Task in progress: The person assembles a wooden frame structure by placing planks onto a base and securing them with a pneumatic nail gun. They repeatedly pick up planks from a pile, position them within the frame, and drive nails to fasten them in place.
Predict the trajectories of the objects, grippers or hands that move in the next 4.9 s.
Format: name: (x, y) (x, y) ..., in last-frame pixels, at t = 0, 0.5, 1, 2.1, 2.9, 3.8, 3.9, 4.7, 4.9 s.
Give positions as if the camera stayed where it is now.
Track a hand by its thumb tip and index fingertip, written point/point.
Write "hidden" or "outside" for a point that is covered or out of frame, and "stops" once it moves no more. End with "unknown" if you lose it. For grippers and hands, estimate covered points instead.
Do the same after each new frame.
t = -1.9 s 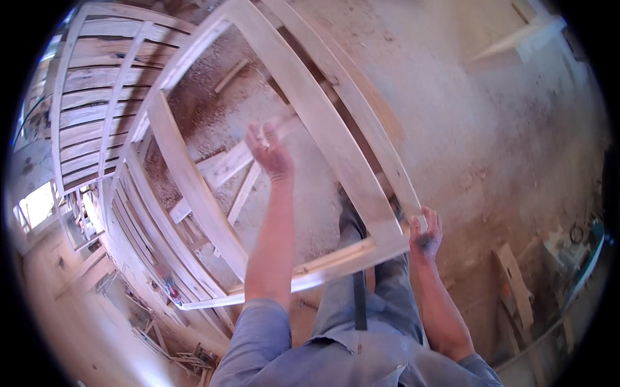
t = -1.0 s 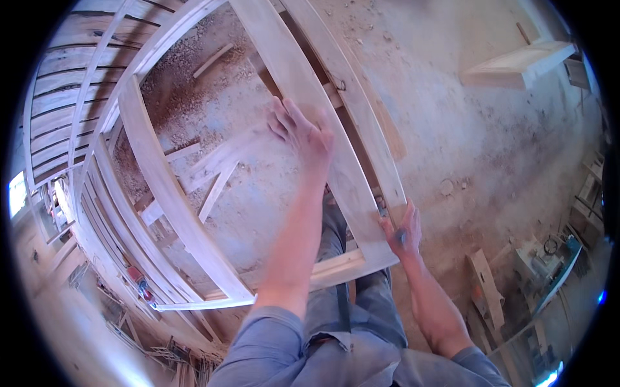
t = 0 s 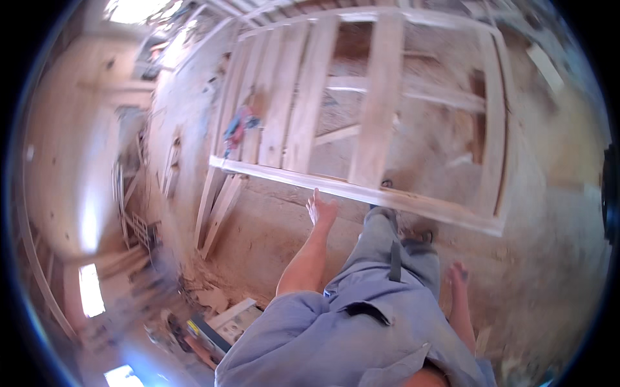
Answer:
red pneumatic nail gun: (239, 126) (239, 126) (241, 132) (478, 343) (552, 320) (473, 94) (467, 97) (483, 67) (506, 65)
thin white air hose: hidden hidden hidden (329, 259) (358, 273) (455, 224) (451, 226) (493, 153) (499, 149)
pale planed plank: (495, 126) (495, 126) (495, 126) (495, 126) (495, 126) (477, 135) (474, 136) (473, 125) (473, 111)
left hand: (331, 200)/(312, 189) (251, 161)/(236, 154) (250, 152)/(250, 146) (391, 282)/(397, 270) (423, 308)/(422, 305) (480, 156)/(458, 157) (476, 152)/(454, 153) (482, 147)/(458, 148) (481, 149)/(457, 150)
right hand: (449, 267)/(450, 263) (406, 280)/(408, 278) (344, 235)/(350, 232) (488, 330)/(484, 330) (558, 306)/(557, 307) (491, 87)/(482, 81) (481, 84)/(472, 78) (496, 78)/(493, 71) (514, 77)/(515, 74)

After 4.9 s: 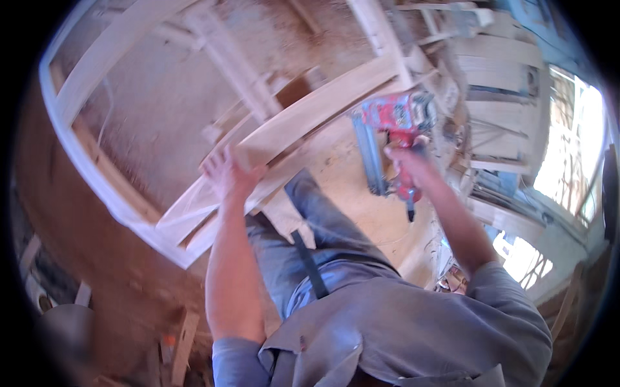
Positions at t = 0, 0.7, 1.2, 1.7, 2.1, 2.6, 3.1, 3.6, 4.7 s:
red pneumatic nail gun: (395, 131) (422, 95) (422, 96) (432, 90) (421, 79) (428, 101) (331, 141) (289, 113) (340, 146)
thin white air hose: (280, 194) (329, 205) (332, 200) (340, 199) (337, 192) (333, 211) (303, 217) (260, 214) (281, 208)
pale planed plank: (286, 126) (306, 113) (306, 114) (310, 112) (306, 113) (291, 122) (254, 151) (234, 166) (242, 158)
left hand: (259, 171)/(228, 148) (249, 176)/(220, 151) (248, 178)/(221, 150) (248, 177)/(221, 149) (249, 178)/(221, 149) (254, 174)/(221, 150) (225, 183)/(198, 165) (230, 179)/(204, 163) (228, 185)/(200, 166)
right hand: (388, 150)/(394, 149) (413, 107)/(416, 110) (413, 109)/(414, 112) (421, 103)/(424, 105) (413, 94)/(416, 95) (414, 116)/(417, 118) (338, 165)/(342, 158) (293, 146)/(297, 136) (335, 171)/(339, 172)

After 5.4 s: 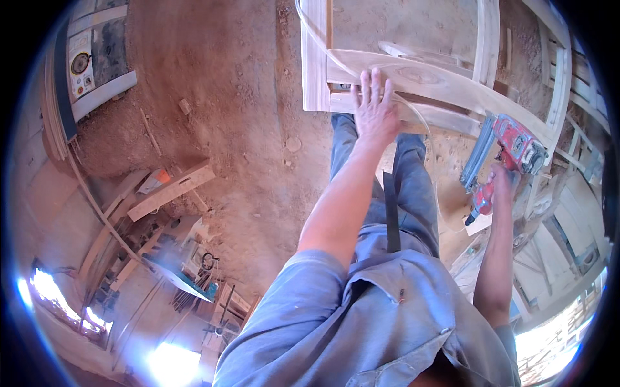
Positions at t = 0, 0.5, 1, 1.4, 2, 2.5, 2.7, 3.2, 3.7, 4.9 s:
red pneumatic nail gun: (506, 153) (423, 113) (365, 77) (364, 76) (364, 103) (388, 108) (427, 119) (466, 168) (449, 182) (380, 109)
thin white air hose: (424, 126) (285, 45) (284, 41) (281, 35) (268, 52) (271, 49) (302, 48) (363, 79) (377, 87) outside
pale planed plank: (446, 87) (495, 127) stops
left hand: (398, 108)/(389, 80) (333, 114)/(331, 86) (324, 113)/(329, 94) (321, 110)/(326, 91) (317, 117)/(314, 91) (315, 118)/(310, 90) (312, 131)/(294, 109) (321, 212)/(309, 206) (299, 222)/(293, 215) (176, 107)/(174, 108)
right hand: (492, 163)/(496, 162) (415, 140)/(420, 140) (368, 112)/(370, 103) (368, 115)/(371, 110) (364, 136)/(368, 139) (384, 137)/(389, 135) (424, 138)/(429, 138) (488, 148)/(481, 143) (456, 149)/(453, 156) (374, 96)/(374, 100)

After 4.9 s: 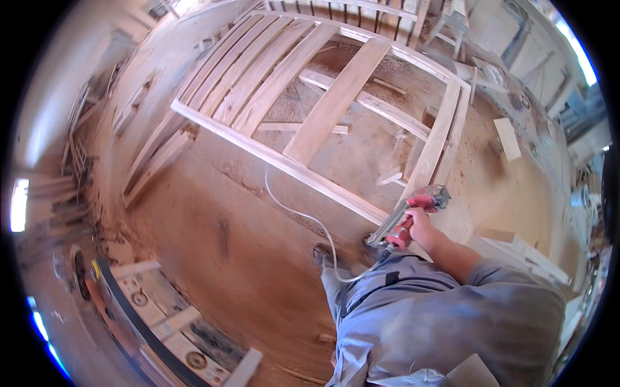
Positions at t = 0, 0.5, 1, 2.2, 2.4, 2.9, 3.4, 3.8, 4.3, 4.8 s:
red pneumatic nail gun: (414, 211) (405, 237) (385, 236) (320, 94) (284, 75) (250, 83) stops
thin white air hose: (315, 221) (302, 202) (275, 203) (269, 160) (258, 136) (218, 136) (220, 131) (220, 131) (220, 131) hidden
left hand: (323, 324)/(321, 326) (219, 207)/(211, 202) (304, 136)/(295, 133) (284, 130)/(287, 142) (259, 128)/(259, 136) (213, 133)/(212, 136) (224, 214)/(224, 213) (239, 251)/(242, 253) (185, 251)/(189, 253) (180, 226)/(187, 233)
right hand: (405, 210)/(407, 211) (399, 232)/(401, 235) (381, 241)/(382, 242) (326, 110)/(327, 111) (289, 89)/(291, 89) (265, 114)/(266, 115) (356, 184)/(354, 185) (318, 176)/(318, 179) (219, 156)/(219, 154) (216, 131)/(217, 133)

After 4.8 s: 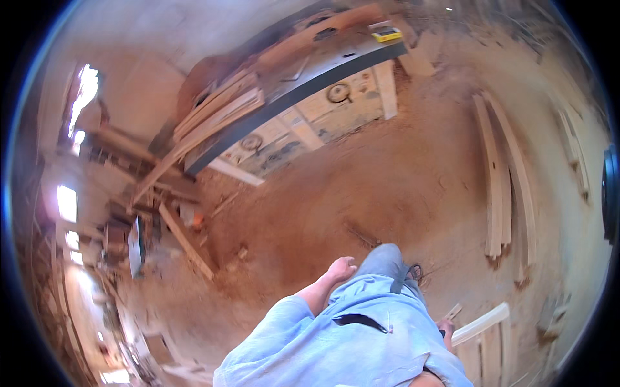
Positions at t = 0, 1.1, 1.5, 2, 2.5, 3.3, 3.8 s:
bundle of wooden planks: (215, 124) (215, 124) (215, 124) (216, 120) (218, 124) (212, 155) (196, 190)
left hand: (353, 269)/(350, 260) (277, 185)/(275, 194) (256, 126)/(260, 138) (253, 119)/(259, 127) (253, 125)/(257, 130) (256, 166)/(250, 179) (259, 200)/(246, 214)
right hand: (442, 319)/(439, 319) (315, 112)/(317, 112) (260, 93)/(262, 93) (261, 108)/(256, 105) (260, 105)/(259, 103) (225, 149)/(226, 162) (198, 196)/(198, 205)

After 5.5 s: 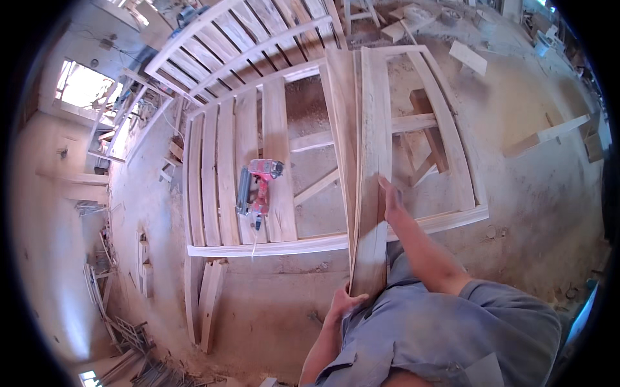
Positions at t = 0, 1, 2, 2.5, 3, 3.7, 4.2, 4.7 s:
bundle of wooden planks: (358, 160) (340, 151) (340, 151) (340, 150) (341, 150) (340, 155) (336, 161) (342, 154)
light tan plank: hidden (362, 145) (420, 132) (417, 133) (421, 134) (428, 129) (427, 140) (426, 133)
left hand: (366, 297)/(358, 284) (375, 183)/(353, 164) (399, 167)/(395, 158) (373, 179)/(349, 165) (371, 181)/(353, 163) (367, 179)/(348, 163) (366, 177)/(345, 162) (369, 172)/(347, 158)
right hand: (381, 178)/(373, 180) (380, 221)/(386, 211) (441, 180)/(440, 188) (440, 181)/(439, 187) (443, 180)/(442, 188) (429, 190)/(443, 174) (426, 196)/(436, 175) (409, 210)/(419, 197)

